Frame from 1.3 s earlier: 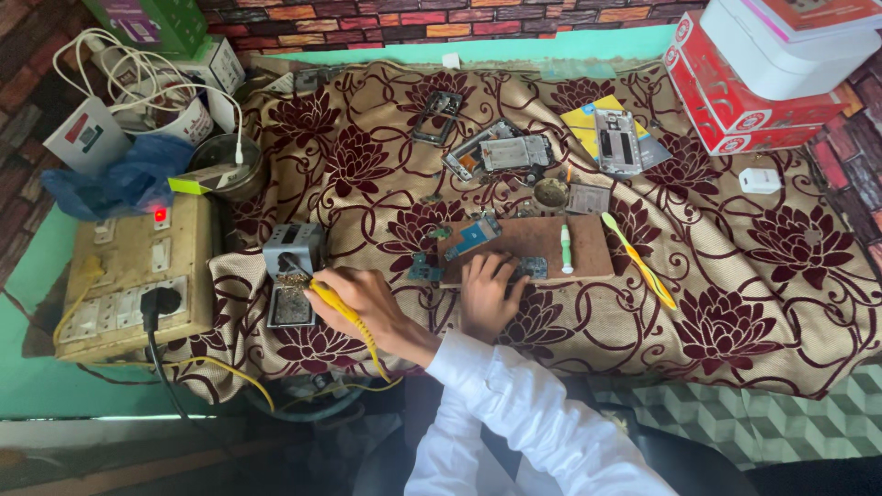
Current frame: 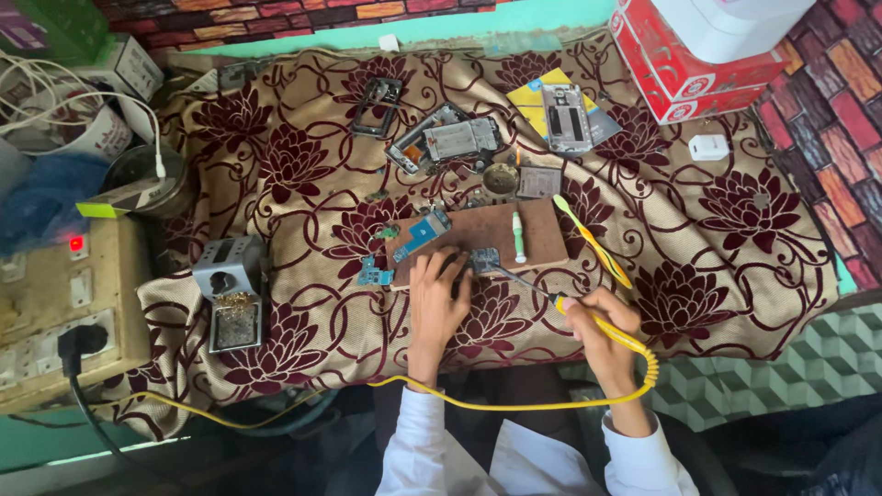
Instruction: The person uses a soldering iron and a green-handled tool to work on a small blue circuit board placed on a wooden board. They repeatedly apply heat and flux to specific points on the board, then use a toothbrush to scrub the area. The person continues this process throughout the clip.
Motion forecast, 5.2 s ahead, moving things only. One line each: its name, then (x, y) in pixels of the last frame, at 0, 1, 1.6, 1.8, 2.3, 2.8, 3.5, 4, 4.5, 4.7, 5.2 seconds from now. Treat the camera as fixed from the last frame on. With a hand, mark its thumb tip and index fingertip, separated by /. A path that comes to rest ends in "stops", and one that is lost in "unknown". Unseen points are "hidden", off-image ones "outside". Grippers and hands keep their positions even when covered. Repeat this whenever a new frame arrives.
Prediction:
yellow soldering iron: (560, 302) (553, 301) (551, 292) (545, 301) (560, 309) (543, 304) (523, 311) (520, 318) (560, 252) (544, 212) (537, 206)
right hand: (569, 305)/(576, 321) (555, 299)/(573, 318) (536, 289)/(553, 301) (533, 301)/(551, 314) (566, 309)/(574, 321) (544, 301)/(554, 316) (516, 309)/(527, 318) (514, 315)/(524, 328) (556, 246)/(562, 264) (539, 204)/(551, 219) (532, 198)/(543, 208)

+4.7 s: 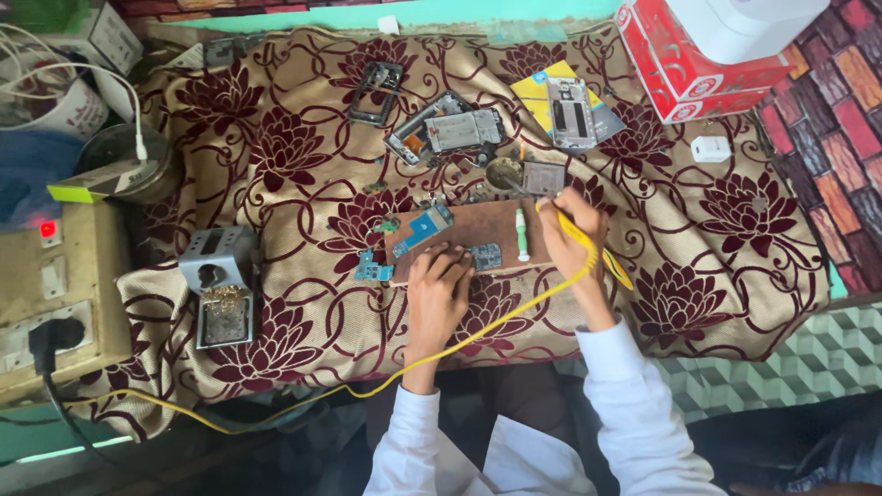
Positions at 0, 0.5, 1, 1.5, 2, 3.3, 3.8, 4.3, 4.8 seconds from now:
yellow soldering iron: (551, 209) (544, 203) (546, 207) (545, 207) (571, 203) (576, 215) (562, 270) (559, 285) (556, 289)
green-handled screwdriver: (521, 230) (521, 230) (521, 230) (521, 230) (528, 227) (570, 465) (379, 282) (421, 260) (430, 263)
left hand: (470, 270)/(468, 256) (469, 268)/(466, 254) (468, 269)/(461, 243) (543, 285)/(543, 253) (530, 271)/(537, 244) (551, 476)/(570, 456) (343, 273)/(382, 295) (392, 248)/(416, 271) (411, 248)/(429, 276)
right hand: (546, 201)/(557, 217) (539, 194)/(551, 205) (540, 195)/(551, 207) (536, 196)/(549, 206) (564, 191)/(574, 206) (584, 214)/(588, 231) (559, 265)/(569, 281) (560, 283)/(573, 297) (555, 285)/(570, 299)

